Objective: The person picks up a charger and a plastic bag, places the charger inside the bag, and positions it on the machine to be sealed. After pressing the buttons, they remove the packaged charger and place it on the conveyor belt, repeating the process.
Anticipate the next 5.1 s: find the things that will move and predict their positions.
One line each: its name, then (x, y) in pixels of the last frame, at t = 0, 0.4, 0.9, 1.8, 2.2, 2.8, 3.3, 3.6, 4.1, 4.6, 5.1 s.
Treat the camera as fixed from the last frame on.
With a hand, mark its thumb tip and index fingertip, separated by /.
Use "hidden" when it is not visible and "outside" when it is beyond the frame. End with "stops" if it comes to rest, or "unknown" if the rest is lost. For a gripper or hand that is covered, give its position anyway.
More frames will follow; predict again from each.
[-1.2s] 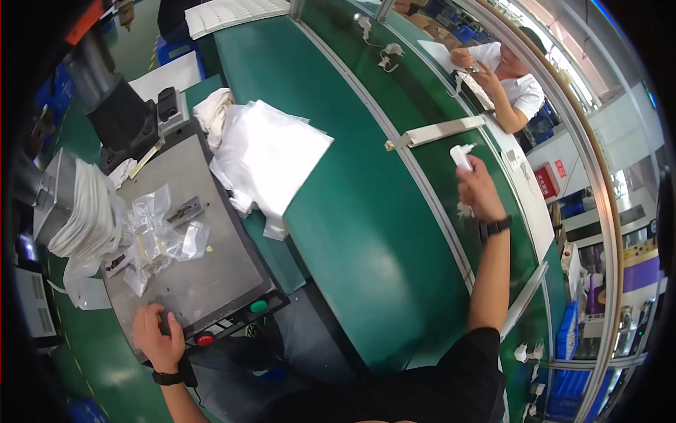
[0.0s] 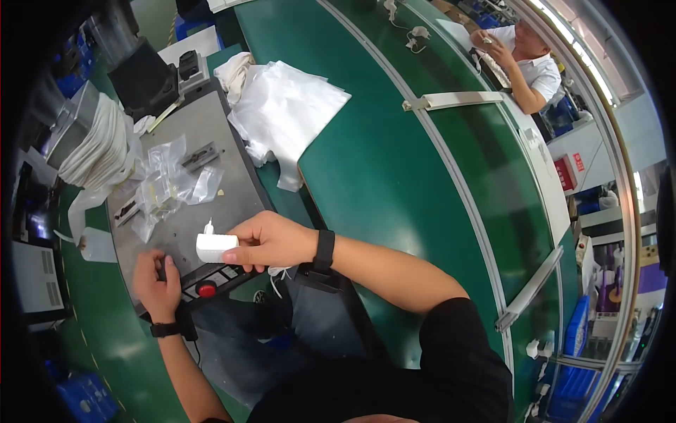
white charger with cable: (215, 247) (252, 280) (247, 255) (170, 186) (170, 186) (170, 186) (170, 186) (170, 186) (170, 186) (153, 211) (191, 344)
white charger with cable: hidden hidden hidden hidden (511, 198) (511, 198) (511, 198) (511, 198) (516, 202) (311, 211) (195, 177)
left hand: (166, 260)/(161, 260) (198, 274)/(187, 274) (207, 269)/(193, 269) (205, 251)/(194, 256) (184, 312)/(188, 314) (163, 271)/(162, 277) (158, 228)/(155, 237) (159, 222)/(155, 234) (153, 231)/(157, 226) (166, 230)/(175, 226) (208, 355)/(218, 349)
right hand: (226, 255)/(225, 256) (274, 276)/(266, 268) (274, 243)/(270, 245) (233, 193)/(250, 195) (275, 281)/(295, 281) (337, 286)/(356, 274) (337, 271)/(358, 263) (357, 202)/(370, 205) (517, 204)/(521, 191) (341, 216)/(327, 222) (201, 200)/(204, 177)

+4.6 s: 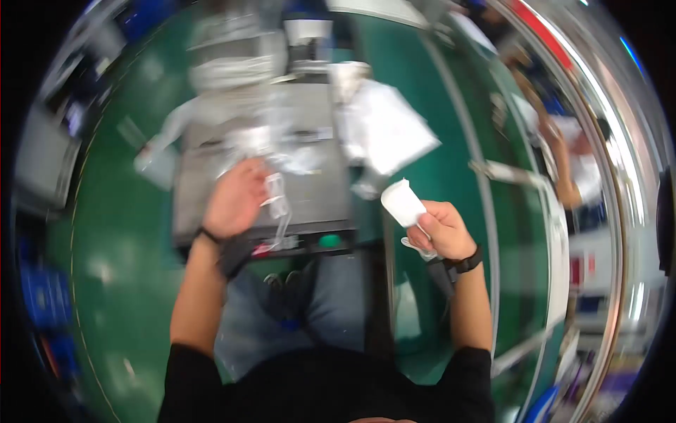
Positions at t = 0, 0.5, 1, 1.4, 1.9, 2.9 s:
white charger with cable: (255, 142) (222, 281) (211, 219) (428, 262) hidden hidden
white charger with cable: (402, 203) (299, 135) (290, 131) hidden hidden (257, 158)
white charger with cable: hidden hidden hidden (536, 227) (536, 227) (435, 223)
left hand: (251, 165)/(262, 166) (232, 298)/(245, 296) (222, 236)/(235, 236) (376, 322)/(387, 301) (264, 203)/(264, 205) (262, 193)/(274, 194)
right hand: (428, 214)/(410, 217) (295, 156)/(305, 138) (363, 234)/(354, 247) (384, 287)/(399, 256) (524, 396)/(530, 393) (452, 239)/(441, 228)

